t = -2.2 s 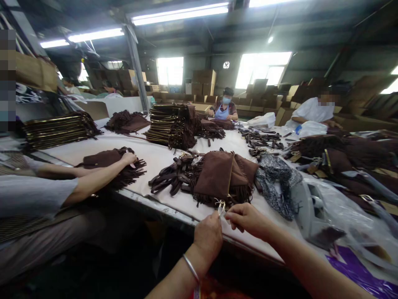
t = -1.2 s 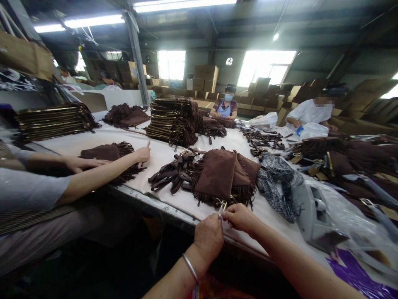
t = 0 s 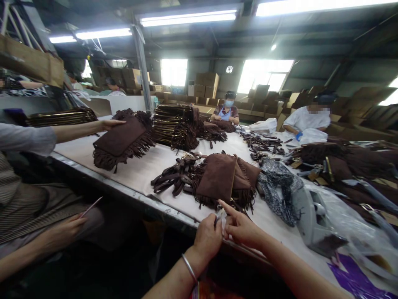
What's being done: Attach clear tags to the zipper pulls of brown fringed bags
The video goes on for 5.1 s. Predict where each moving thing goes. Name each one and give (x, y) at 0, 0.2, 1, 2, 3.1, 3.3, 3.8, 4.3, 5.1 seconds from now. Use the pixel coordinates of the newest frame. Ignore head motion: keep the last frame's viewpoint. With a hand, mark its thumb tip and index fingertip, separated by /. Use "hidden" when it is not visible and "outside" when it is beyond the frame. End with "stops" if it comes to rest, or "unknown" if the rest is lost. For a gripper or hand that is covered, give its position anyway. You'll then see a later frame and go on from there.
wrist strap in long clear sleeve: (221, 223) (222, 225) (220, 222) (222, 223) (220, 241) (220, 243) (217, 256) (217, 259) (220, 262)
left hand: (218, 221)/(220, 227) (219, 222)/(220, 228) (222, 221)/(217, 211) (221, 222)/(219, 217) (221, 220)/(225, 221) (223, 221)/(228, 223) (227, 221)/(228, 225) (228, 221)/(228, 225) (231, 223)/(230, 226)
right hand: (228, 232)/(219, 202) (227, 239)/(221, 208) (227, 235)/(223, 209) (227, 236)/(223, 211) (235, 232)/(230, 230) (233, 214)/(228, 225) (231, 225)/(232, 234) (233, 223)/(233, 231) (230, 226)/(235, 234)

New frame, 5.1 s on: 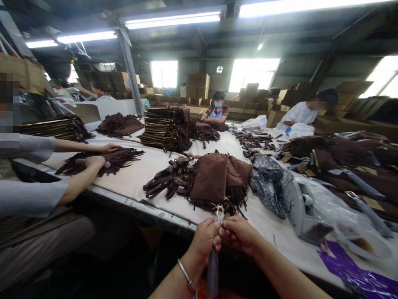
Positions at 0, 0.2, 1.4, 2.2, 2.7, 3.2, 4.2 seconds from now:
wrist strap in long clear sleeve: (213, 262) (212, 262) (248, 256) (248, 260) (242, 265) (248, 264) (245, 266)
left hand: (222, 222)/(223, 225) (222, 222)/(223, 225) (225, 227)/(229, 232) (224, 222)/(223, 228) (220, 214)/(223, 220) (226, 221)/(224, 229) (228, 222)/(226, 227)

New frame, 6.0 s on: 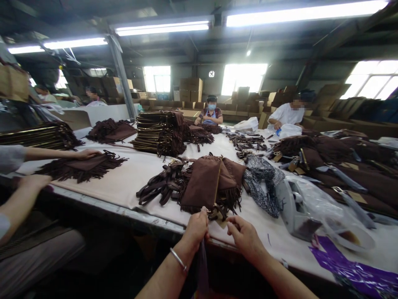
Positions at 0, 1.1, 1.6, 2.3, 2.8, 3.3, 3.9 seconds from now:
brown fringed bag: (202, 184) hidden hidden (219, 188) (221, 189) (223, 189) (228, 188)
wrist strap in long clear sleeve: (203, 259) hidden hidden hidden (197, 242) stops

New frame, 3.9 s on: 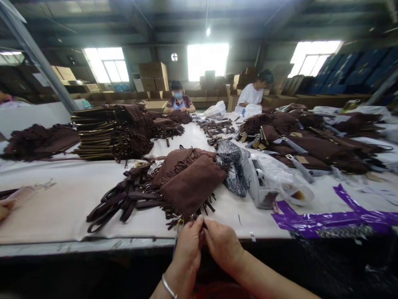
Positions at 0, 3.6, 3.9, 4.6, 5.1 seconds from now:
brown fringed bag: (194, 184) (190, 187) stops
small clear plastic sleeve: hidden (261, 201) (203, 222) (215, 246) (218, 262)
left hand: (206, 216)/(204, 222) (201, 222)/(197, 228) (198, 223)/(200, 229) (198, 225)/(198, 232) (196, 222)/(199, 223)
right hand: (207, 228)/(202, 227) (272, 203)/(268, 204) (212, 230)/(210, 228) (207, 231)/(210, 240) (211, 249)/(212, 256)

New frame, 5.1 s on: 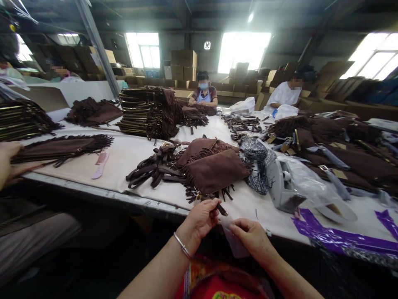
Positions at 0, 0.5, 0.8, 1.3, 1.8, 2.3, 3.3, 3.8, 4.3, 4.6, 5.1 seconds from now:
small clear plastic sleeve: (234, 238) (232, 239) (232, 240) (230, 236) (233, 238) (233, 239) (232, 239) (229, 230) (224, 223) (226, 224) (216, 215)
left hand: (218, 200)/(220, 202) (219, 201)/(220, 203) (220, 201)/(221, 205) (217, 199)/(217, 203) (216, 200)/(217, 203) (216, 200)/(216, 203) (216, 201)/(217, 205) (220, 202)/(218, 209) (205, 196)/(209, 200) (207, 190)/(207, 195) (210, 193)/(209, 198)
right hand: (229, 226)/(228, 232) (227, 227)/(225, 233) (226, 227)/(224, 231) (224, 221)/(224, 229) (228, 223)/(230, 231) (228, 224)/(230, 232) (226, 223)/(229, 231) (223, 216)/(223, 222) (216, 209)/(218, 215) (220, 208)/(221, 217) (213, 197)/(213, 205)

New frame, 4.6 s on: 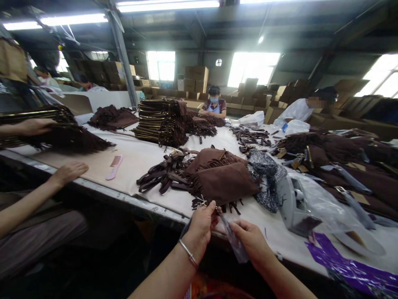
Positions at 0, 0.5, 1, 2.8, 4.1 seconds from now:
small clear plastic sleeve: (235, 239) (225, 228) (224, 234) (224, 224) (237, 234)
left hand: (216, 201)/(216, 206) (220, 205)/(218, 210) (224, 219)/(224, 222) (230, 226)/(231, 233) (226, 227)/(229, 233)
right hand: (229, 221)/(229, 231) (222, 208)/(221, 217) (215, 212)/(219, 217) (229, 214)/(230, 226) (232, 226)/(229, 229)

